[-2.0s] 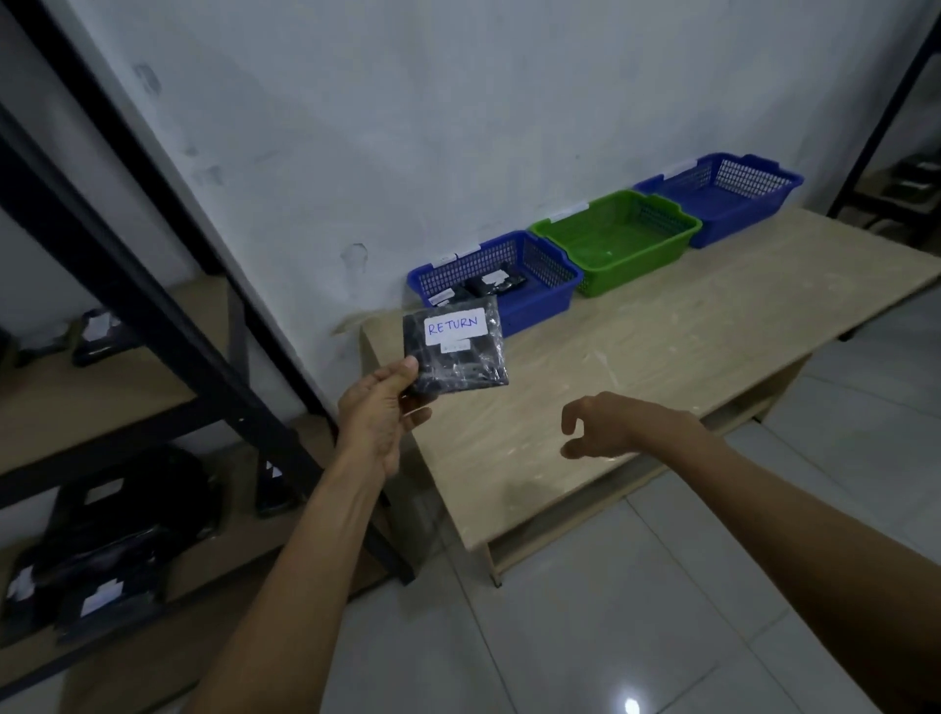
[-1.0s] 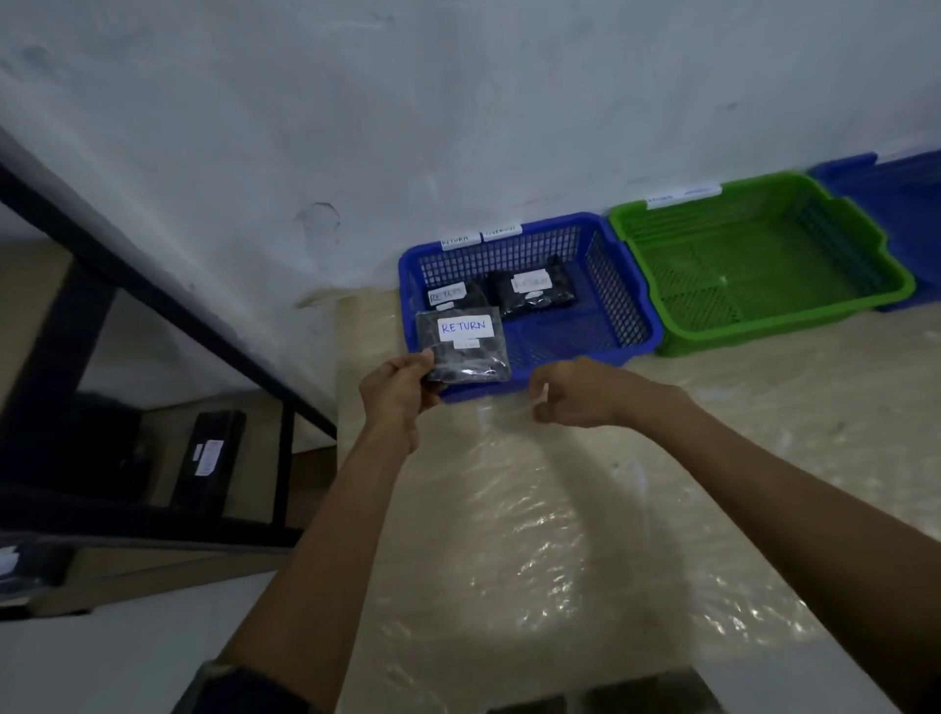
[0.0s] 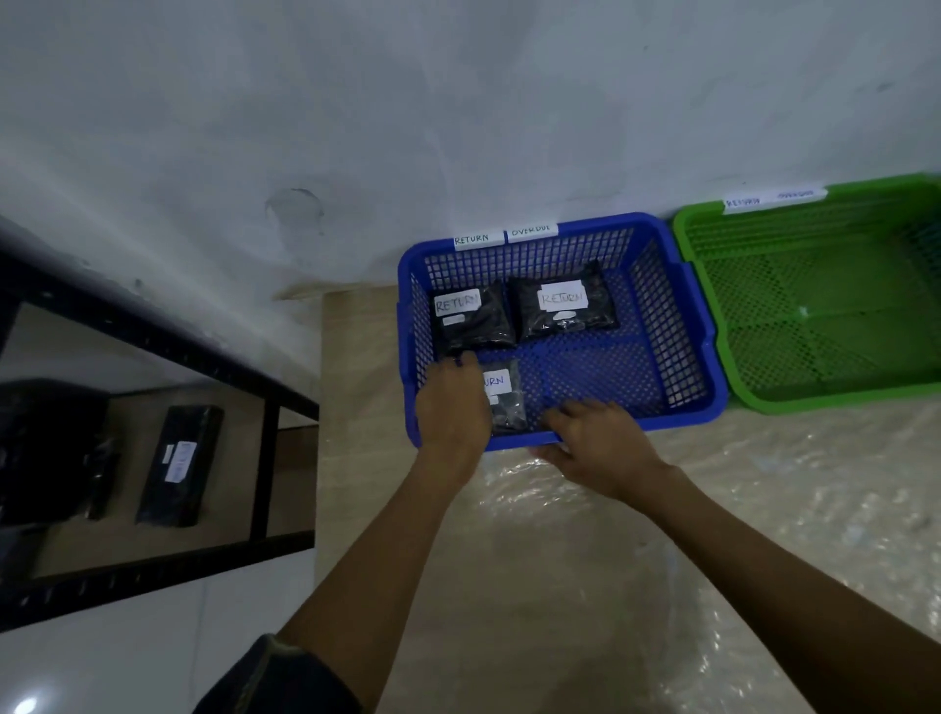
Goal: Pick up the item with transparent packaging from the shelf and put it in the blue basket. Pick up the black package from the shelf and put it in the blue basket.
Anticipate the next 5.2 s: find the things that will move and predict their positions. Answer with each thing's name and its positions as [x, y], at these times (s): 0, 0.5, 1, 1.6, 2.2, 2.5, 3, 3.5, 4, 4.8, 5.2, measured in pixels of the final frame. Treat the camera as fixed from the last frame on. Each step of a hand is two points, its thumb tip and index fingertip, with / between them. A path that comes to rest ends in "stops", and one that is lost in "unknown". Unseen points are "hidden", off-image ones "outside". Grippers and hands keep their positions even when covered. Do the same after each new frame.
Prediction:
left hand: [474, 392]/[464, 363] [489, 423]/[484, 369] [488, 419]/[478, 369] [463, 429]/[458, 409] outside outside unknown
right hand: [540, 458]/[565, 437] [546, 459]/[562, 437] [545, 448]/[559, 432] [546, 453]/[550, 399] outside/[505, 705] outside outside outside outside unknown

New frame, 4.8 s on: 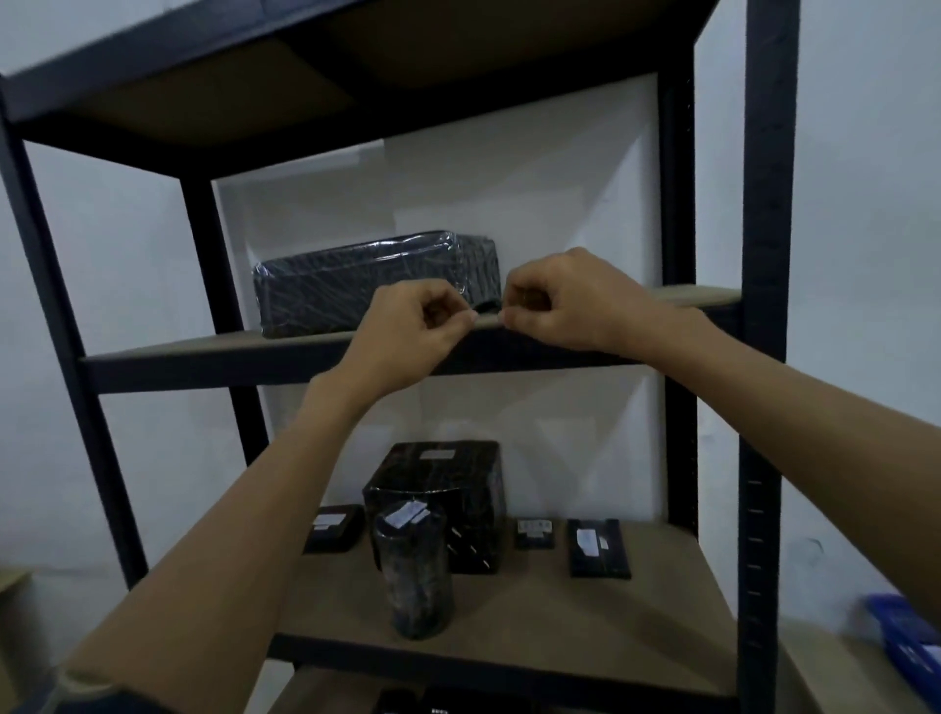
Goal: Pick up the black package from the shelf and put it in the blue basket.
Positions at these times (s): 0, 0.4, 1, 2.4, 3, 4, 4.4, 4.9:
large flat black RETURN package: [547, 289] [547, 289] [546, 301] [548, 282] [545, 262] [550, 258] [548, 247] [590, 300]
left hand: [474, 315]/[470, 318] [478, 332]/[457, 328] [507, 329]/[465, 327] [508, 331]/[465, 329] [508, 331]/[463, 329] [507, 328]/[461, 328] [504, 326]/[453, 329] [539, 462]/[521, 417]
right hand: [501, 310]/[510, 316] [532, 299]/[536, 260] [531, 308]/[556, 279] [570, 293]/[600, 262] [574, 296]/[593, 248] [569, 261]/[587, 244] [575, 249]/[590, 234] [702, 294]/[713, 281]

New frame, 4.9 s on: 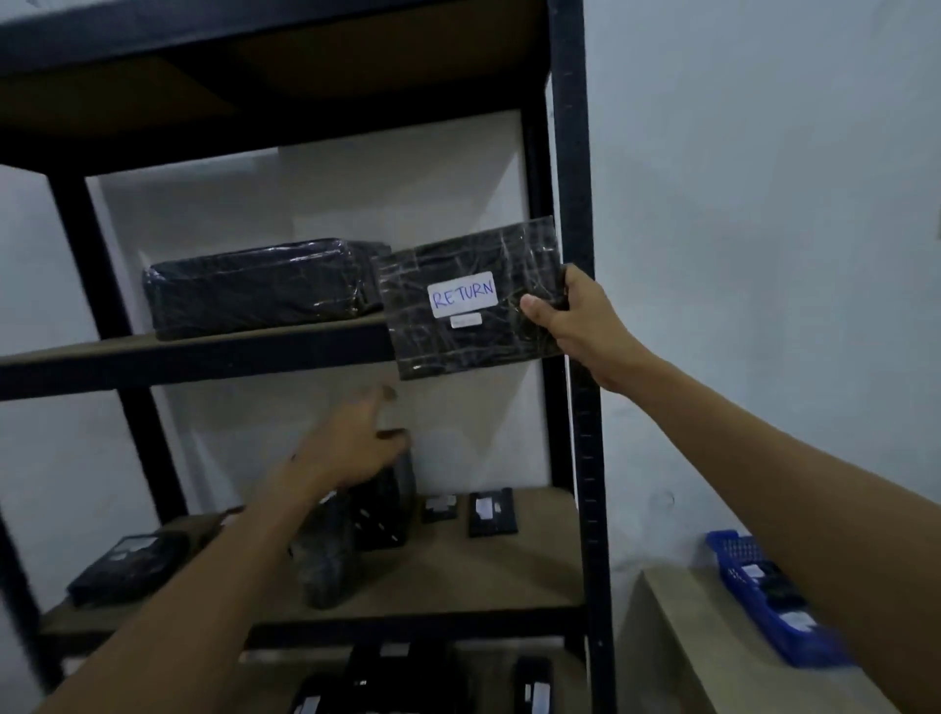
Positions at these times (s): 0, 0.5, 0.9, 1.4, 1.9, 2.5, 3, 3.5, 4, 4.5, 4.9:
large flat black RETURN package: [470, 299] [653, 460] outside outside outside outside [926, 585] [881, 600] [879, 620] [874, 611] [872, 621]
left hand: [412, 436]/[400, 400] [574, 704]/[551, 684] outside outside outside outside [900, 629]/[884, 623] [884, 616]/[862, 639] [894, 619]/[860, 641] stops
right hand: [522, 294]/[530, 284] [737, 460]/[730, 440] outside outside outside outside outside [901, 584]/[900, 588] [912, 610]/[906, 583] [868, 630]/[834, 585] [864, 652]/[822, 596]

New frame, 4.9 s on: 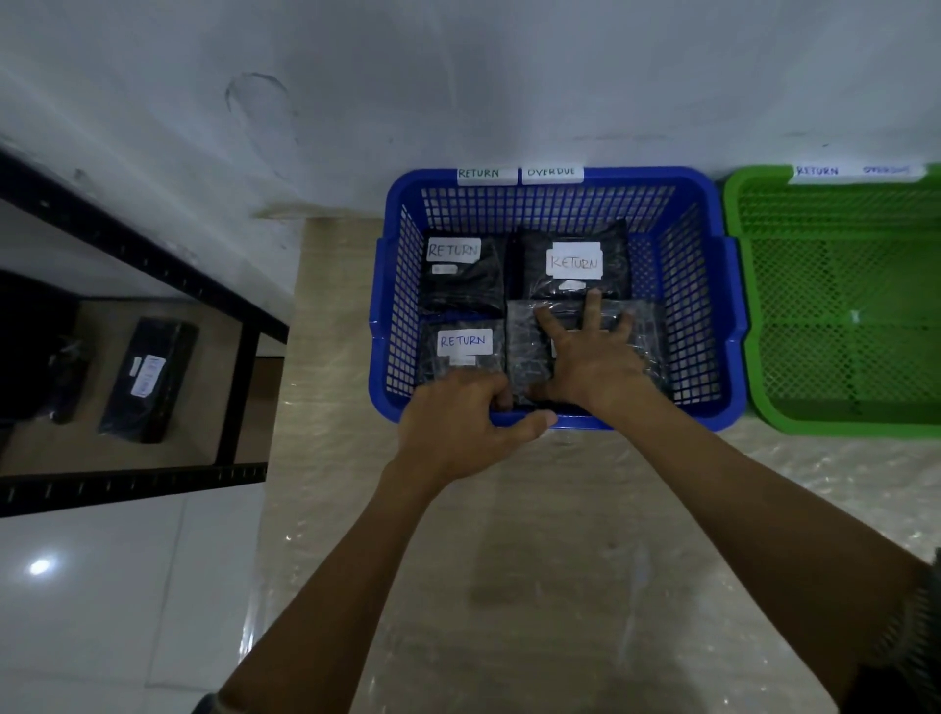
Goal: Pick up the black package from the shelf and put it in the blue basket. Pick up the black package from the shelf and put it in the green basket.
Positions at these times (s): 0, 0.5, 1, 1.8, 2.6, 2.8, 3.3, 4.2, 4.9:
left hand: [550, 411]/[497, 415] [551, 413]/[501, 414] [547, 411]/[496, 422] outside outside outside outside outside outside
right hand: [528, 395]/[543, 301] [525, 394]/[540, 307] [561, 372]/[581, 348] outside outside outside outside outside outside

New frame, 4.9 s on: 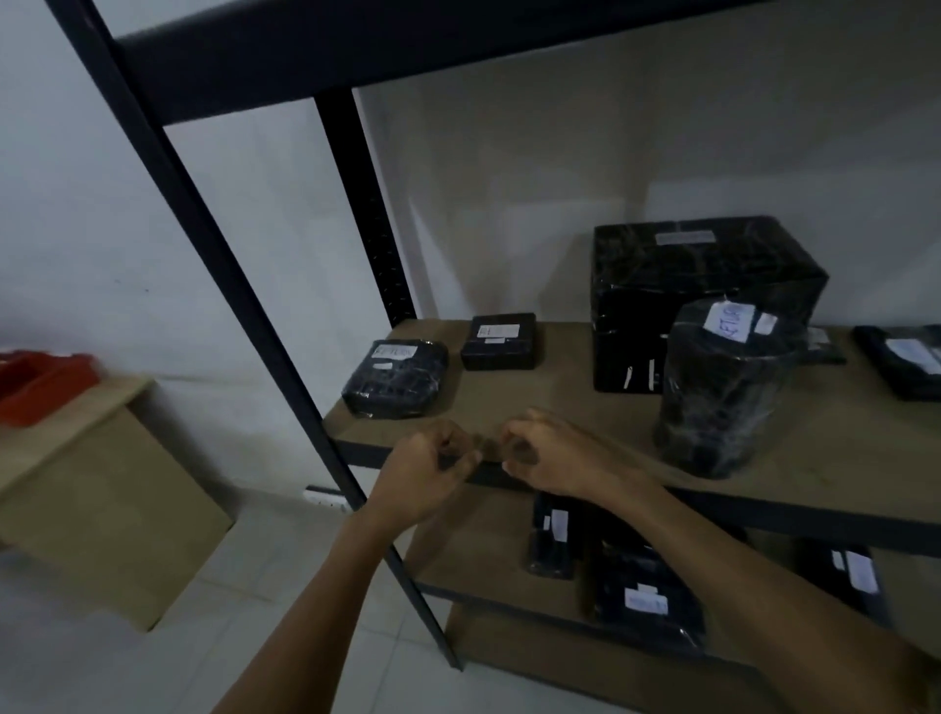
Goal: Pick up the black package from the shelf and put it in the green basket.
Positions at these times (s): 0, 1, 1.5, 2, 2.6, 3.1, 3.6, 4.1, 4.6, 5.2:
square black RETURN box: [500, 340] [500, 340] [507, 367] [510, 374] [502, 369] [504, 372] [513, 410] [591, 563] outside hidden
left hand: [477, 453]/[468, 453] [475, 458]/[460, 428] [477, 458]/[455, 430] [477, 457]/[455, 429] [477, 458]/[458, 428] [473, 447]/[453, 428] [464, 480]/[448, 434] [493, 633]/[484, 546] outside unknown
right hand: [501, 458]/[497, 440] [472, 363]/[499, 349] [486, 366]/[543, 343] [490, 394]/[541, 354] [499, 393]/[534, 357] [501, 398]/[539, 359] [507, 442]/[544, 408] [583, 619]/[626, 572] outside unknown

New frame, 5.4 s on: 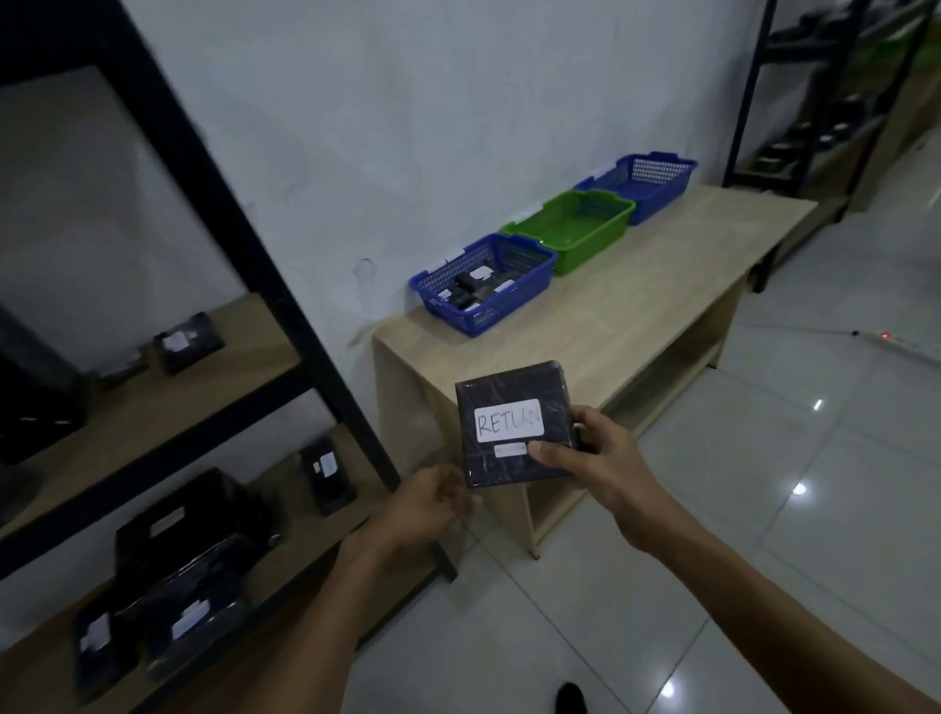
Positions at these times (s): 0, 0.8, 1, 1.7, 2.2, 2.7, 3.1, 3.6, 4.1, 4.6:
square black RETURN box: [515, 424] [618, 267] [636, 245] [605, 199] [580, 198] [546, 236] [535, 245] stops
left hand: [480, 499]/[479, 483] [577, 310]/[571, 310] [598, 294]/[590, 294] [572, 240]/[563, 245] [554, 234]/[536, 231] [531, 241]/[508, 230] [530, 240]/[508, 231] [531, 240]/[508, 230] [544, 227]/[517, 223] [612, 212]/[579, 214]
right hand: [529, 448]/[541, 413] [631, 276]/[632, 267] [648, 252]/[649, 246] [614, 201]/[613, 201] [590, 198]/[585, 200] [553, 235]/[549, 238] [546, 256]/[536, 241] [545, 258]/[534, 242] [564, 222]/[556, 221] [617, 221]/[602, 224]

